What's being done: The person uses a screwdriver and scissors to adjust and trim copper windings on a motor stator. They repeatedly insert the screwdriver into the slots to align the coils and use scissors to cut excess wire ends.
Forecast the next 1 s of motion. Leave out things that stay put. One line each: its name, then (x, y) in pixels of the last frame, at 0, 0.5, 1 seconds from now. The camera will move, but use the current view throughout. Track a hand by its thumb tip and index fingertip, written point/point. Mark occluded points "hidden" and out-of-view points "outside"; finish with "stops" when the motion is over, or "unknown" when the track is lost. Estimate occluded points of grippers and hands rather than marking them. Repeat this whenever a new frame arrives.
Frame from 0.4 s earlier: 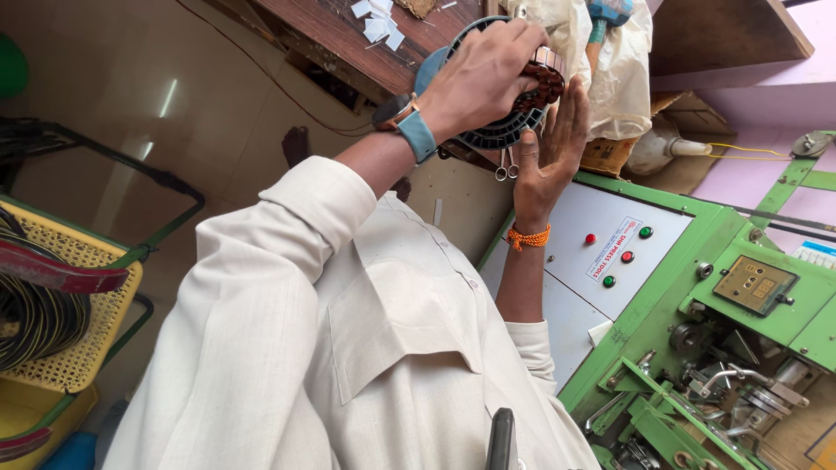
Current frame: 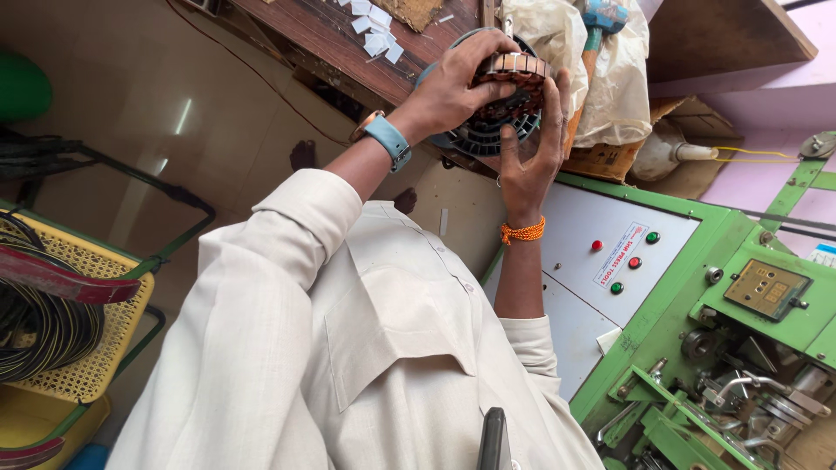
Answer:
left hand: (510, 91)/(515, 53) (529, 89)/(536, 51) (525, 86)/(544, 59)
right hand: (504, 122)/(551, 81) (528, 130)/(547, 79) (545, 98)/(550, 85)

